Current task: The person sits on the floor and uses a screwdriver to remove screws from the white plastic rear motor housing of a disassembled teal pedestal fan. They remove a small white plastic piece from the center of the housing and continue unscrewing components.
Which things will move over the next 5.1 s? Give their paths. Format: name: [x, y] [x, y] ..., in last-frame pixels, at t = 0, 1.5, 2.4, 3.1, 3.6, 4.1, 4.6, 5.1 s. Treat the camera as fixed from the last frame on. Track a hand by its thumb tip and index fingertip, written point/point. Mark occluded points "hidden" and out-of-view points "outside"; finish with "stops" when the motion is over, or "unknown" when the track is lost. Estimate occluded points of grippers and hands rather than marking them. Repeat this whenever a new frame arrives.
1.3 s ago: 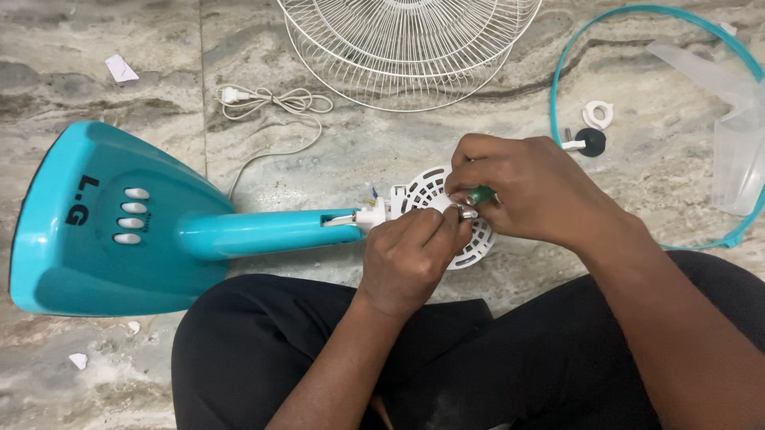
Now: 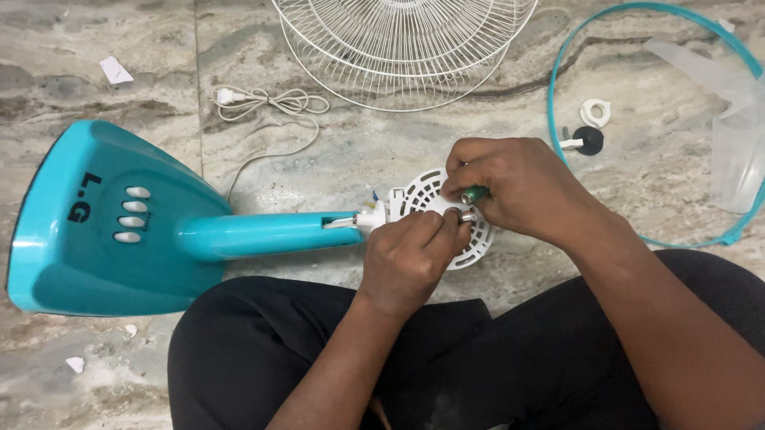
green-handled screwdriver: [475, 193] [493, 188] [484, 182] [482, 187] [482, 189] [483, 193] stops
teal fan body: [155, 227] [161, 217] [165, 218] stops
right hand: [473, 201]/[451, 195] [448, 209]/[447, 192] [460, 192]/[447, 188] [468, 193]/[452, 192] [469, 196]/[450, 192] [472, 195]/[453, 192] [455, 207]/[457, 194] [459, 203]/[450, 191]

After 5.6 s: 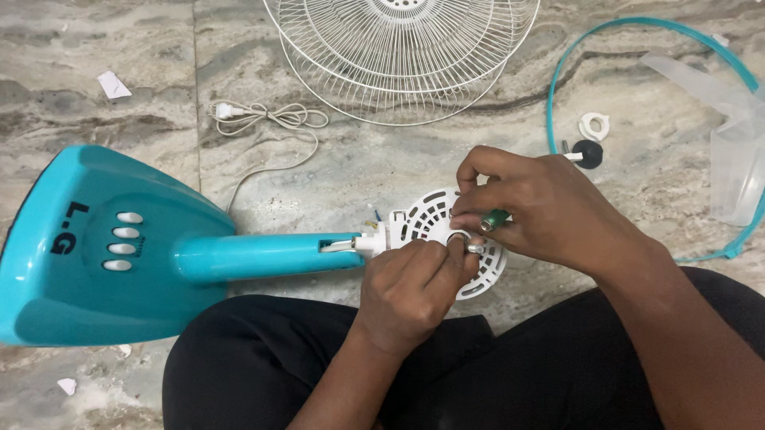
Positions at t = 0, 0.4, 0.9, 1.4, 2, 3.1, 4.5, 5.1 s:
green-handled screwdriver: [494, 220] [496, 222] [494, 203] [486, 211] [481, 219] [507, 202] [508, 218] [505, 215]
right hand: [460, 231]/[465, 213] [461, 231]/[461, 217] [476, 217]/[464, 207] [483, 214]/[459, 209] [498, 221]/[463, 213] [464, 220]/[458, 201] [476, 251]/[472, 205] [476, 245]/[468, 207]

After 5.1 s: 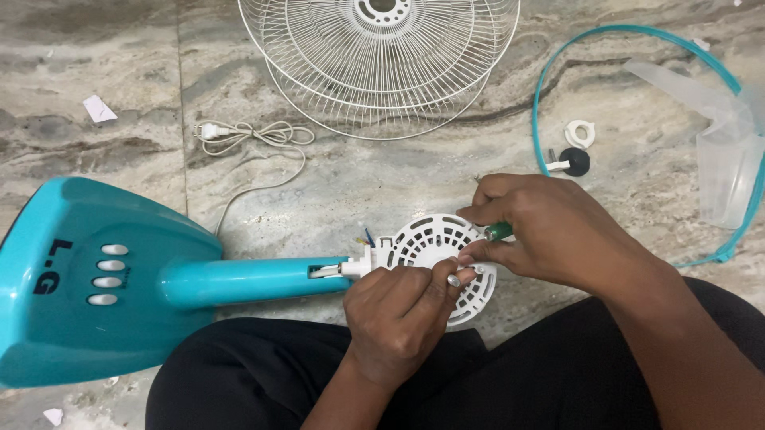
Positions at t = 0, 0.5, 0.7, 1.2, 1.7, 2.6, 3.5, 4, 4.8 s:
green-handled screwdriver: [498, 231] [497, 230] [497, 231] [496, 233] [509, 236] [475, 245] stops
right hand: [470, 262]/[461, 223] [473, 261]/[469, 228] [473, 262]/[469, 225] [472, 265]/[469, 228] [473, 239]/[456, 220] [470, 250]/[447, 240] [475, 253]/[443, 239] [466, 262]/[446, 238] [461, 266]/[452, 243]

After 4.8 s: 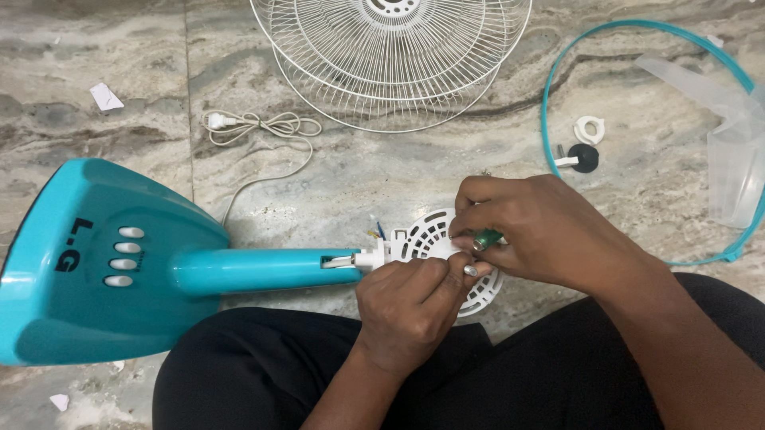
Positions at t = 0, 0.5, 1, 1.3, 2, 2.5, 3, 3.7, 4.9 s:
green-handled screwdriver: [486, 239] [487, 240] [485, 238] [485, 236] [485, 235] [497, 153] [489, 184] [485, 194] [486, 202]
left hand: [488, 268]/[466, 266] [485, 269]/[465, 267] [486, 266]/[462, 273] [487, 268]/[459, 279] [489, 267]/[457, 283] [487, 266]/[465, 263] [484, 263]/[464, 261] [485, 262]/[461, 272] [489, 266]/[467, 261]
right hand: [467, 259]/[459, 236] [466, 264]/[455, 236] [464, 261]/[461, 236] [463, 254]/[464, 233] [459, 252]/[457, 231] [474, 182]/[459, 147] [485, 199]/[475, 179] [479, 211]/[464, 198] [469, 223]/[466, 191]

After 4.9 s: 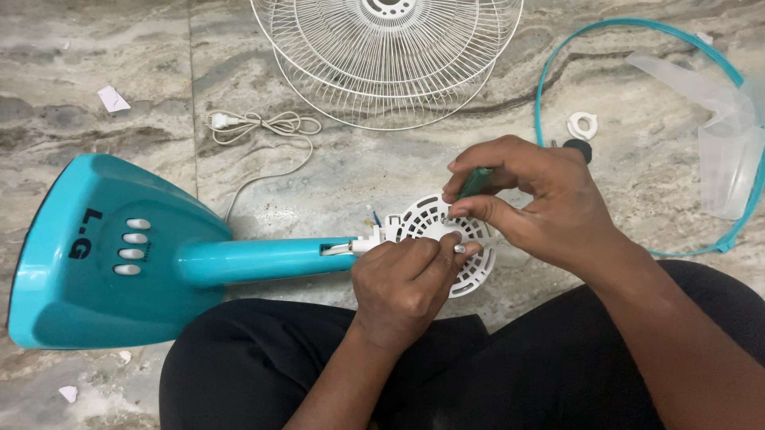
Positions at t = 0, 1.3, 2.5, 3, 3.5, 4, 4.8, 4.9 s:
green-handled screwdriver: [471, 186] [462, 201] stops
left hand: [476, 248]/[456, 244] [471, 247]/[448, 250] [471, 246]/[450, 249] [469, 248]/[447, 252] [471, 245]/[448, 254] [470, 247]/[448, 252] [470, 247]/[450, 248] [470, 249]/[446, 262]
right hand: [455, 206]/[452, 176] [451, 221]/[444, 183] [452, 213]/[434, 174] [449, 226]/[435, 171] [464, 207]/[437, 180] [447, 216]/[435, 186] [451, 219]/[440, 186] [448, 230]/[442, 177]

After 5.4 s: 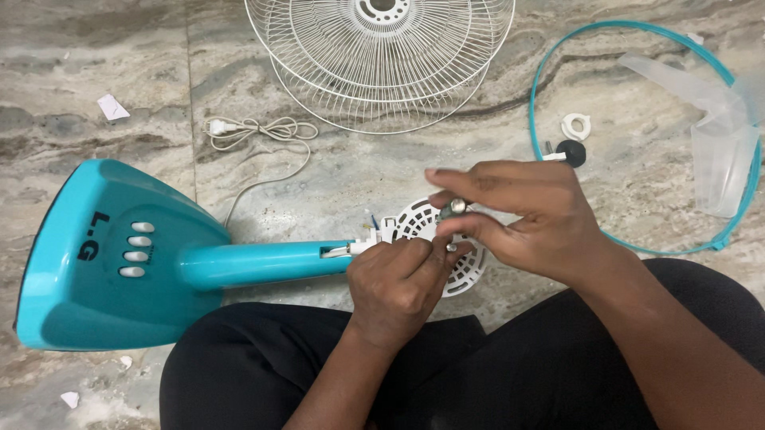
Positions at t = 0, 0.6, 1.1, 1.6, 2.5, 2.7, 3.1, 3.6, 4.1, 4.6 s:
left hand: [465, 250]/[439, 265] [463, 245]/[443, 252] stops
right hand: [441, 231]/[428, 178] [450, 215]/[424, 178] [473, 208]/[432, 201] [446, 213]/[426, 189] [437, 223]/[444, 194] [433, 222]/[424, 193] [458, 211]/[439, 200] [437, 227]/[428, 191] [455, 209]/[437, 196] [444, 205]/[438, 186]

